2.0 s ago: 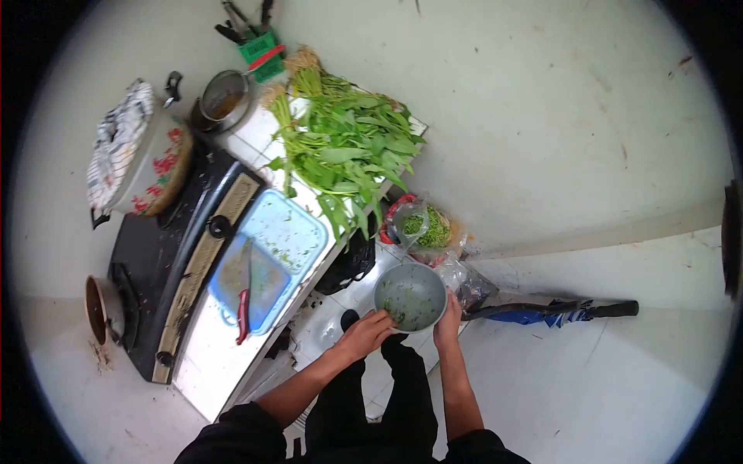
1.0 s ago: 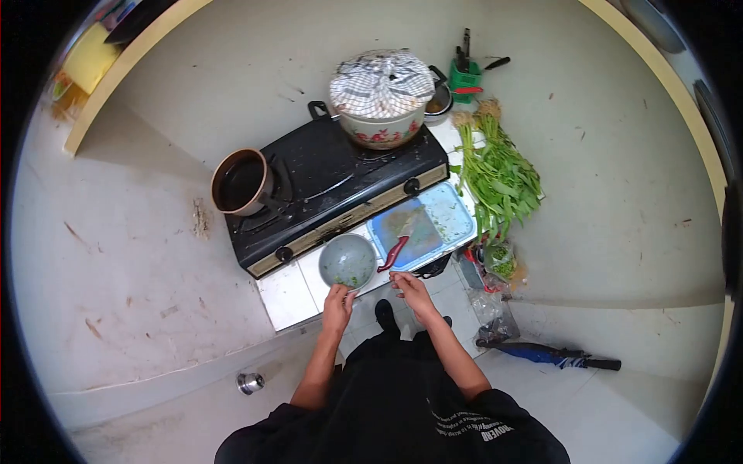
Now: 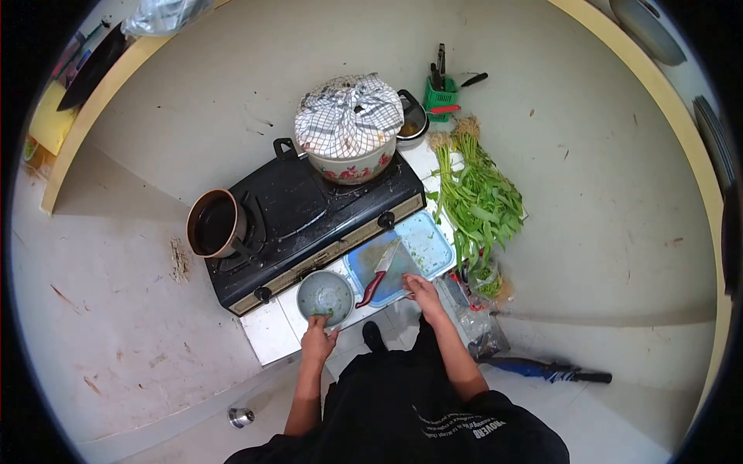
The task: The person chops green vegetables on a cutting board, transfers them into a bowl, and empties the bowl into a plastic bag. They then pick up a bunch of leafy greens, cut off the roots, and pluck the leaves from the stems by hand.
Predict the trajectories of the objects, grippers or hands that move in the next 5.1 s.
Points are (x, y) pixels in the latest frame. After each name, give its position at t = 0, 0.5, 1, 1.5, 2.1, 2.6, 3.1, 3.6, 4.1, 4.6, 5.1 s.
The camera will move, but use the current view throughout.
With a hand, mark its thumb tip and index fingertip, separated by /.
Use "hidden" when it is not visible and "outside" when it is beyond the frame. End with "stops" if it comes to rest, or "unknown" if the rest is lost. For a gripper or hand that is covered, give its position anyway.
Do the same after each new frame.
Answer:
left hand: (337, 330)/(328, 318) (359, 287)/(351, 289) (375, 304)/(367, 306) (359, 277)/(353, 280) (366, 283)/(359, 286) (434, 236)/(427, 239) (455, 197)/(440, 198) (447, 196)/(442, 200) (454, 200)/(441, 191) (450, 207)/(446, 199) (453, 183)/(442, 176)
right hand: (409, 278)/(403, 277) (455, 165)/(455, 162) (444, 168)/(450, 168) (436, 176)/(454, 166) (441, 187)/(458, 173) (443, 201)/(452, 187) (463, 211)/(464, 203) (465, 200)/(462, 197) (449, 198)/(451, 201) (460, 184)/(460, 189) (460, 183)/(455, 189)

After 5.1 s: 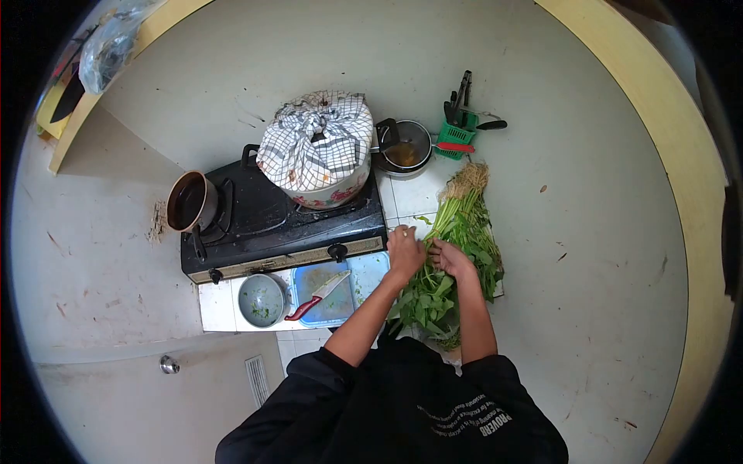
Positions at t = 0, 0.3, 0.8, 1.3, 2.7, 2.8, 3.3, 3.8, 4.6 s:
bunch of leafy greens with roots: (433, 261) (429, 261) (423, 266) (424, 258) (412, 258) (414, 259) (415, 268) (417, 265) (427, 252)
left hand: (419, 239)/(410, 227) (428, 254)/(420, 250) (425, 252)/(418, 250) (423, 249)/(431, 252) (421, 234)/(416, 234) (421, 235)/(416, 236) (425, 244)/(421, 244) (422, 256)/(422, 249) (416, 248)/(410, 240)
right hand: (434, 237)/(427, 241) (439, 231)/(423, 243) (438, 233)/(423, 245) (449, 220)/(425, 222) (433, 226)/(444, 213) (435, 229)/(442, 214) (434, 239)/(436, 233) (438, 229)/(440, 223) (444, 215)/(442, 212)

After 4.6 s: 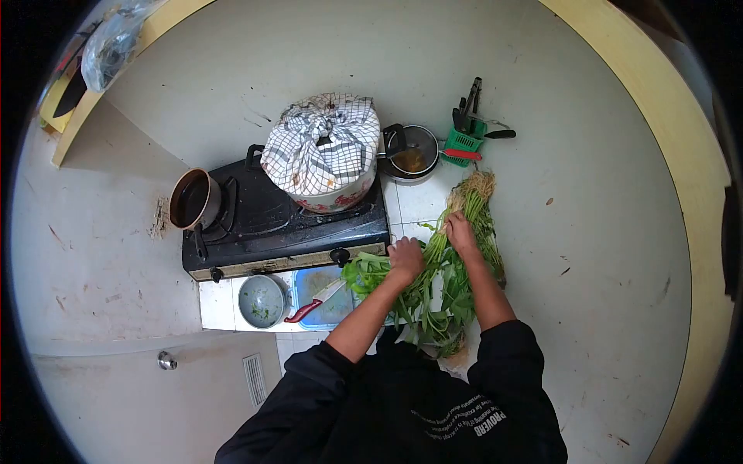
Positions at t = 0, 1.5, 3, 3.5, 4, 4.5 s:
red-handled knife: (317, 300) (317, 300) (317, 300) (314, 302) (331, 307) (362, 318)
bunch of leafy greens with roots: (430, 260) (438, 270) (429, 277) stops
small cluster of leafy stalks: hidden (383, 220) (260, 296) (243, 303) (250, 303) (262, 288)
pale root clump: hidden (299, 122) (322, 277) (307, 280) (311, 282) (324, 281)
left hand: (419, 255)/(413, 247) (352, 168)/(346, 155) (301, 283)/(297, 277) (283, 287)/(284, 289) (288, 291)/(290, 292) (301, 284)/(301, 281)
right hand: (449, 223)/(447, 220) (429, 252)/(439, 231) (346, 301)/(354, 301) (298, 309)/(308, 322) (322, 325)/(325, 325) (355, 338)/(356, 343)

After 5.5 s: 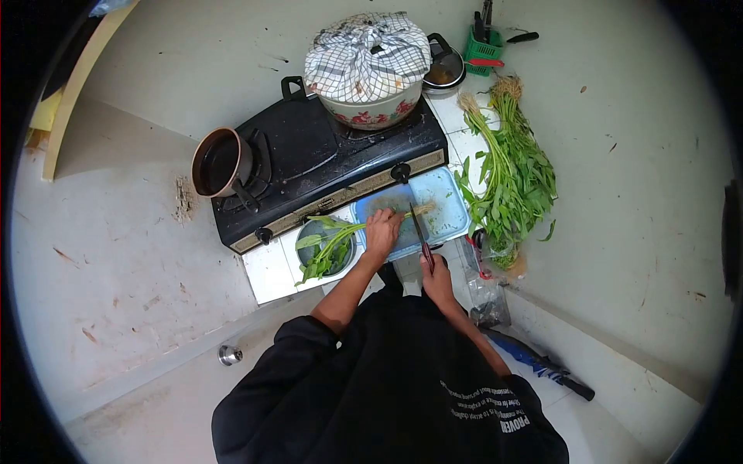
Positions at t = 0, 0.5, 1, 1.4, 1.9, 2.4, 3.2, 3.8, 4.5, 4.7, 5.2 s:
red-handled knife: (420, 237) (414, 240) (414, 238) (413, 233) (415, 237) (417, 240) (425, 237) (411, 219) (383, 210) (390, 213) (437, 215)
pale root clump: (425, 209) (422, 210) (423, 209) (422, 208) (422, 210) (423, 210) (429, 211) (429, 211) (422, 210) (434, 204) (528, 266)
left hand: (401, 222)/(402, 215) (401, 222)/(402, 215) (401, 222)/(402, 215) (400, 222)/(402, 216) (399, 223)/(402, 215) (398, 223)/(403, 215) (401, 223)/(403, 215) (392, 208)/(392, 195) (374, 238)/(379, 244) (377, 241)/(379, 246) (418, 236)/(415, 241)
right hand: (423, 258)/(428, 259) (416, 260)/(422, 263) (417, 258)/(423, 260) (416, 254)/(423, 254) (418, 259)/(426, 259) (420, 262)/(427, 263) (426, 259)/(434, 257) (409, 242)/(408, 236) (422, 214)/(427, 206) (432, 209)/(435, 204) (519, 269)/(524, 268)

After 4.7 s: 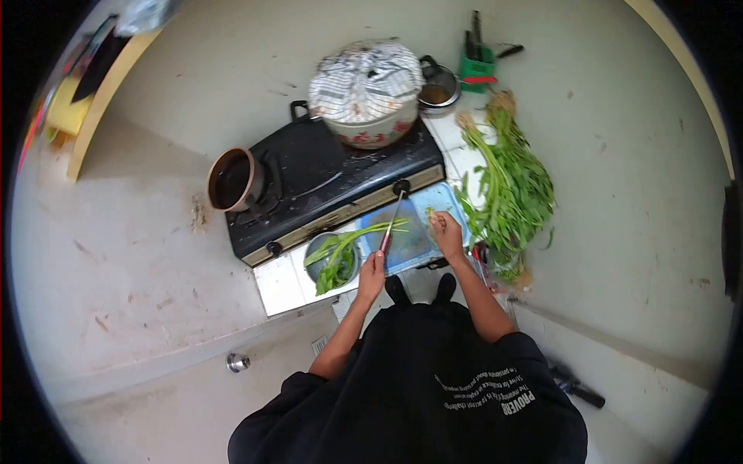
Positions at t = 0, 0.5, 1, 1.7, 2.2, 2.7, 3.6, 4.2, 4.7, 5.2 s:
red-handled knife: (391, 226) (427, 227) (413, 237) (370, 246) (359, 244) (382, 254) (376, 239) (368, 246) stops
pale root clump: (433, 217) (530, 275) (530, 271) hidden hidden hidden hidden hidden hidden hidden
single leafy stem: hidden hidden hidden hidden hidden (347, 167) (412, 193) (448, 234) (462, 232) (451, 215)
left hand: (380, 253)/(382, 258) (418, 247)/(416, 253) (408, 256)/(406, 259) (360, 275)/(363, 277) (350, 271)/(354, 272) (367, 278)/(364, 273) (379, 242)/(363, 229) (459, 239)/(452, 243) (464, 241)/(459, 232) (449, 227)/(449, 225)
right hand: (432, 222)/(434, 217) (521, 278)/(526, 277) (520, 272)/(521, 274) (388, 232)/(387, 223) (391, 214)/(389, 210) (398, 188)/(397, 183) (441, 240)/(438, 237) (459, 247)/(454, 248) (477, 241)/(473, 241) (471, 230)/(468, 231)

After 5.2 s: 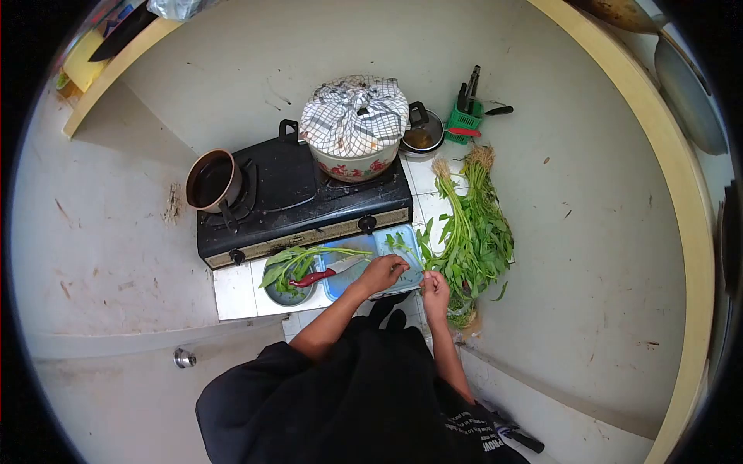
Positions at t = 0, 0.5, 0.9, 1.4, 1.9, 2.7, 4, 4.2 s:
single leafy stem: (409, 258) (409, 251) (419, 245) (412, 250) (416, 249) (429, 258) (424, 255) (418, 256)
left hand: (405, 268)/(405, 266) (397, 250)/(396, 252) (398, 235)/(400, 225) (399, 238)/(398, 236) (392, 232)/(400, 223) (410, 249)/(408, 248) (405, 235)/(403, 235) (395, 225)/(393, 228)
right hand: (426, 274)/(423, 274) (422, 268)/(421, 266) (437, 269)/(435, 266) (429, 273)/(426, 271) (438, 277)/(430, 277) (456, 282)/(447, 282) (445, 276)/(436, 279) (435, 277)/(427, 278)

